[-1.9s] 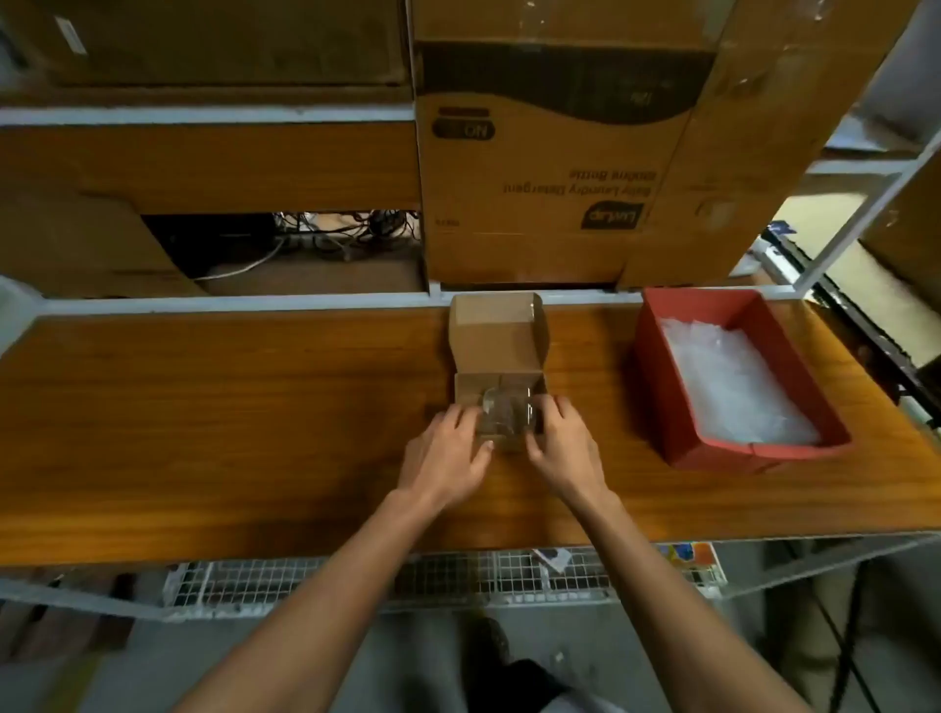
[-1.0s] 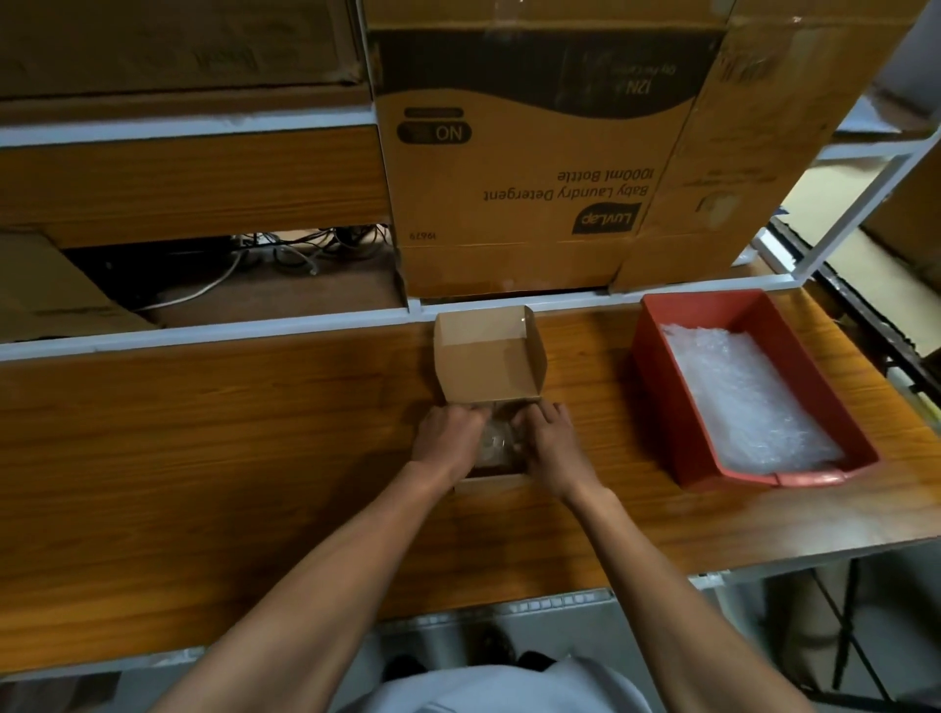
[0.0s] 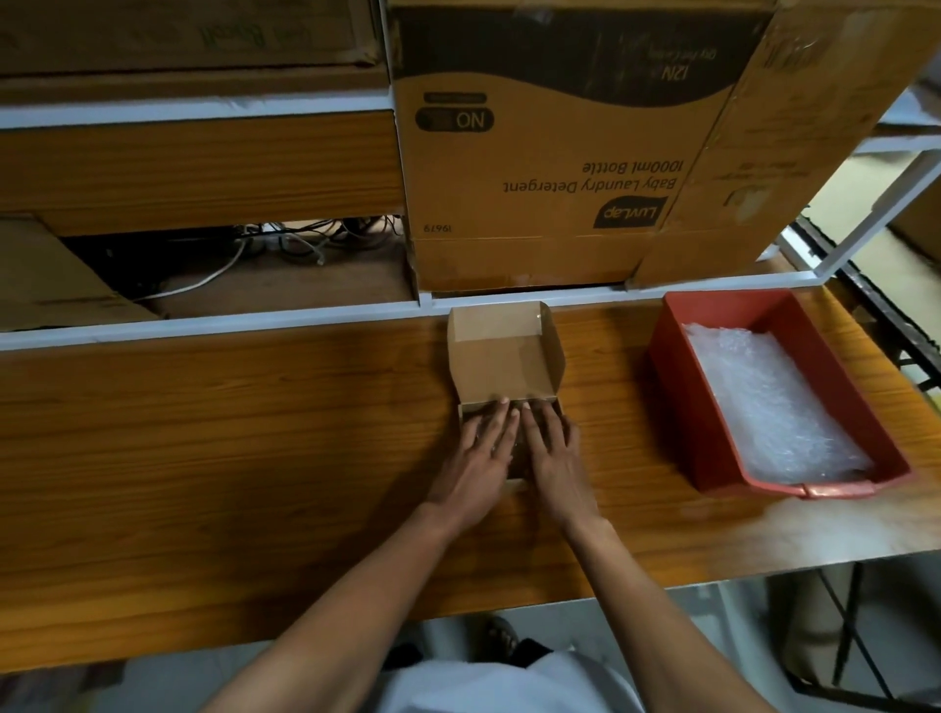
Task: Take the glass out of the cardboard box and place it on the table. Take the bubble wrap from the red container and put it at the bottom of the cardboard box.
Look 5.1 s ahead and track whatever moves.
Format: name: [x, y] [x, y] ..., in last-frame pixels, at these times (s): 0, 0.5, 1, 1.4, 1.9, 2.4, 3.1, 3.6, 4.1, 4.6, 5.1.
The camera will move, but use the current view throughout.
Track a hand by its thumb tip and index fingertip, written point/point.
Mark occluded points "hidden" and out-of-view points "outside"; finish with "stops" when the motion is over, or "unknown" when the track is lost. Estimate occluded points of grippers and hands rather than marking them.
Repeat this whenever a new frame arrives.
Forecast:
bubble wrap sheet: [769, 406] [769, 406] [769, 406] [769, 406] [769, 406] [769, 406] [769, 406] [756, 387] [744, 393] [773, 397] [739, 385]
left hand: [506, 459]/[511, 407] [441, 410]/[439, 360] [302, 445]/[300, 404] [292, 446]/[288, 400] [467, 498]/[468, 449] [493, 485]/[490, 439] [748, 387]/[747, 374] [780, 371]/[748, 363] [736, 365]/[754, 357] [773, 328]/[742, 326] [742, 332]/[717, 304]
right hand: [519, 472]/[527, 405] [466, 416]/[469, 357] [333, 455]/[332, 398] [317, 446]/[331, 405] [522, 473]/[553, 439] [563, 460]/[585, 430] [769, 427]/[775, 428] [801, 403]/[789, 406] [805, 401]/[820, 399] [847, 378]/[855, 361] [819, 354]/[803, 335]

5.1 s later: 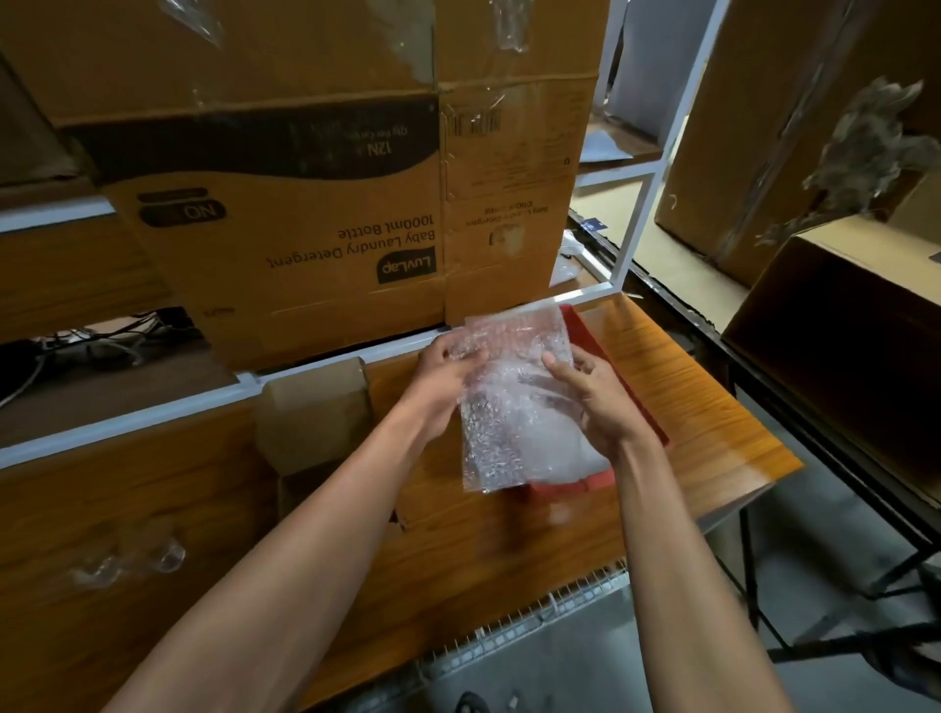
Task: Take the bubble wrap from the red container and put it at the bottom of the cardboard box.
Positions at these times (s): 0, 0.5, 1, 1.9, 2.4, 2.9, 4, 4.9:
bubble wrap sheet: [518, 400] [407, 398] [297, 456] [306, 500] [327, 496] [332, 489] [335, 500] [337, 507]
left hand: [490, 355]/[474, 333] [364, 376]/[336, 323] [253, 445]/[252, 417] [247, 493]/[236, 454] [278, 476]/[254, 451] [292, 465]/[297, 462] [300, 495]/[270, 466] [316, 525]/[310, 504]
right hand: [540, 363]/[535, 348] [430, 376]/[446, 356] [309, 443]/[314, 412] [298, 432]/[315, 441] [336, 469]/[337, 453] [340, 464]/[341, 449] [344, 474]/[342, 451] [339, 521]/[341, 489]

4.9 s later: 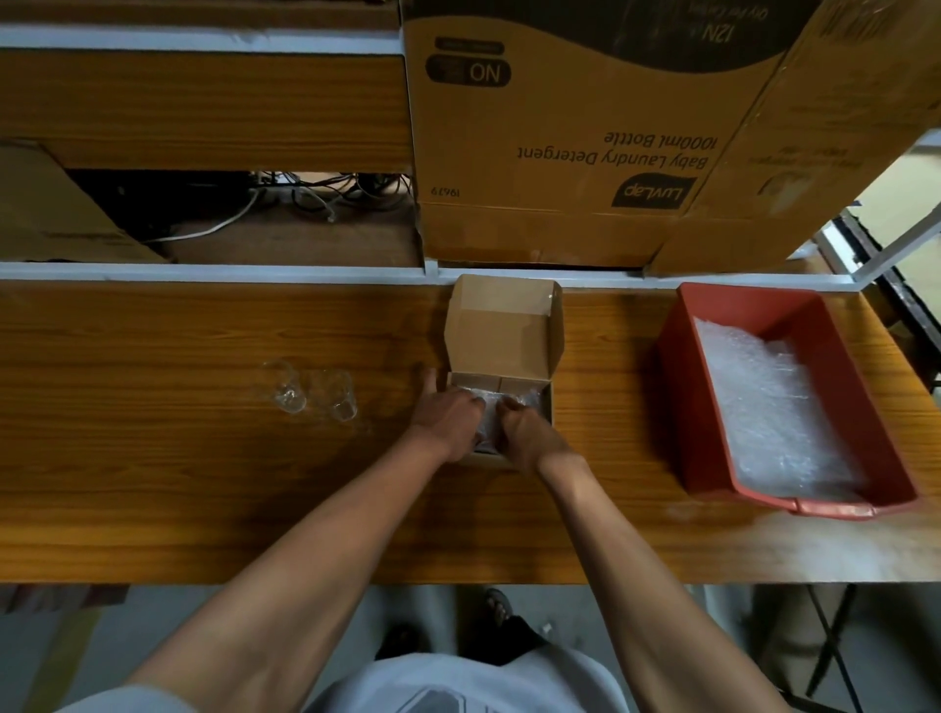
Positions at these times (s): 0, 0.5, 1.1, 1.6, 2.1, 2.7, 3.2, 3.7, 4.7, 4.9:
bubble wrap sheet: hidden hidden hidden hidden hidden hidden [780, 409] [763, 397] [797, 407] [799, 405]
left hand: [481, 432]/[476, 409] [460, 426]/[477, 412] [453, 419]/[473, 404] [459, 414]/[461, 420] [465, 426]/[469, 433] [478, 420]/[490, 415] [677, 421]/[700, 392] [751, 416]/[751, 395] [817, 351]/[742, 340] [781, 369]/[752, 343]
right hand: [498, 435]/[503, 405] [508, 420]/[514, 414] [516, 420]/[518, 419] [521, 407]/[524, 412] [512, 424]/[516, 413] [522, 421]/[518, 417] [733, 446]/[739, 420] [784, 393]/[796, 409] [831, 407]/[816, 399] [843, 410]/[825, 390]

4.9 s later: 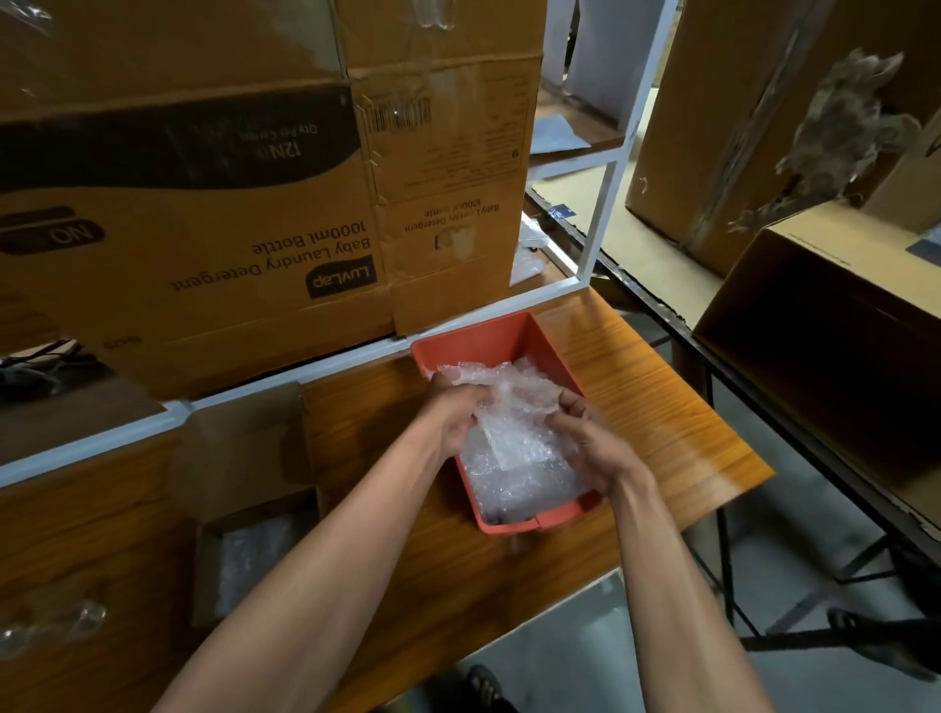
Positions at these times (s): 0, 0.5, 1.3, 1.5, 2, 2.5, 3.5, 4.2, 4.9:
bubble wrap sheet: [512, 426] [487, 414] [270, 460] [244, 490] [187, 514] [180, 525] [266, 564] [280, 543] [266, 543]
left hand: [498, 396]/[477, 378] [447, 376]/[454, 359] [251, 423]/[258, 401] [214, 440]/[225, 431] [149, 464]/[163, 438] [153, 478]/[146, 451] [294, 506]/[298, 492] [298, 568]/[303, 510] [259, 574]/[272, 537]
right hand: [534, 422]/[527, 405] [494, 386]/[496, 359] [301, 434]/[300, 389] [270, 439]/[275, 419] [210, 452]/[221, 481] [222, 493]/[234, 489] [309, 564]/[309, 529] [303, 566]/[310, 527] [274, 543]/[277, 526]

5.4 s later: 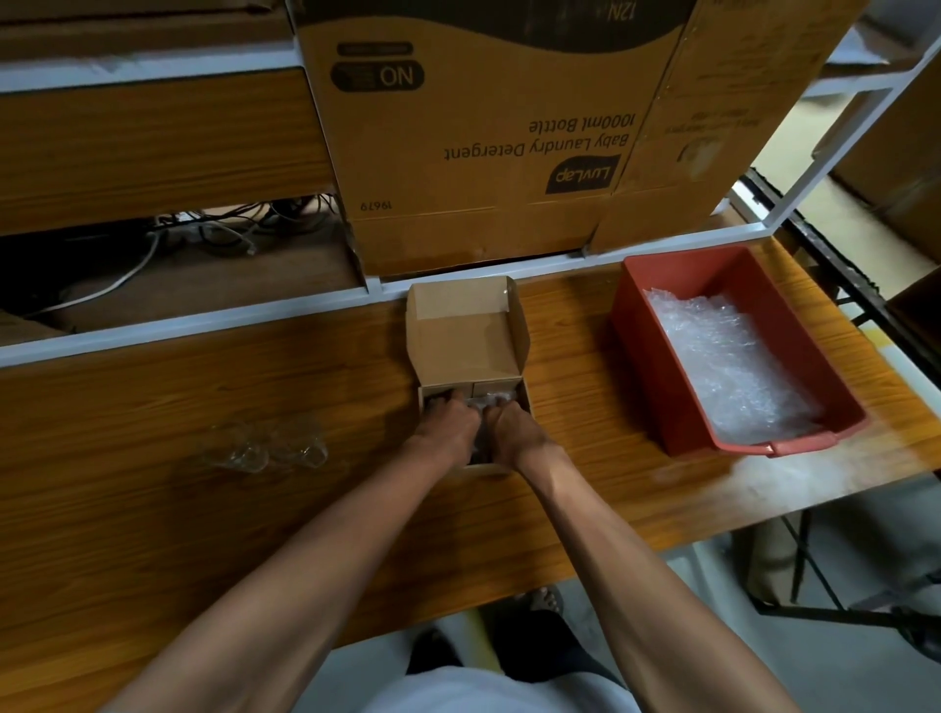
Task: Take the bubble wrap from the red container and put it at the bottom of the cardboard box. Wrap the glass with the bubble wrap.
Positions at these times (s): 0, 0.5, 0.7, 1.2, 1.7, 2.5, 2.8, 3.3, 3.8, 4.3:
bubble wrap sheet: [729, 368] [729, 368] [729, 368] [729, 368] [729, 368] [729, 368] [729, 368] [730, 359] [763, 334] [781, 339]
left hand: [459, 439]/[469, 418] [446, 434]/[457, 416] [446, 436]/[456, 418] [454, 443]/[471, 417] [477, 418]/[481, 395] [736, 358]/[725, 321] [718, 341]/[698, 303] [712, 328]/[719, 329] [722, 296]/[734, 296] [728, 300]/[695, 273]
right hand: [489, 419]/[486, 408] [489, 421]/[488, 405] [496, 429]/[495, 409] [490, 416]/[485, 402] [521, 412]/[513, 390] [761, 388]/[759, 370] [735, 382]/[747, 352] [731, 375]/[755, 328] [778, 304]/[775, 298] [828, 280]/[818, 280]

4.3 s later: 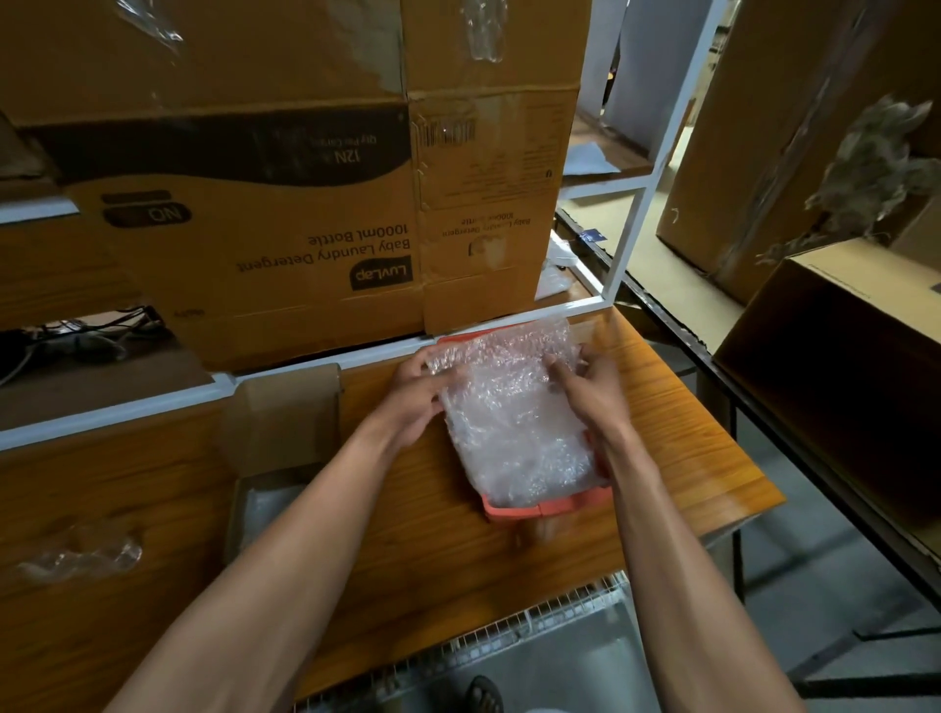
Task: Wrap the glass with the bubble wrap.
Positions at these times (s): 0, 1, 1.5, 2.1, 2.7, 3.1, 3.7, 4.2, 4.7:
bubble wrap sheet: [512, 404] [422, 424] [328, 486] [274, 506] [282, 509] [272, 527] [146, 577] [97, 525] [61, 534]
left hand: [469, 373]/[458, 351] [381, 417]/[384, 396] [274, 465]/[285, 451] [224, 474]/[236, 463] [208, 487]/[227, 482] [189, 511]/[216, 503] [156, 555]/[167, 541] [48, 503]/[60, 486] [72, 501]/[116, 480]
right hand: [545, 350]/[550, 350] [475, 413]/[490, 404] [404, 467]/[393, 454] [357, 484]/[342, 471] [391, 466]/[344, 473] [337, 476]/[325, 478] [198, 508]/[181, 477] [202, 463]/[181, 466] [110, 507]/[100, 492]

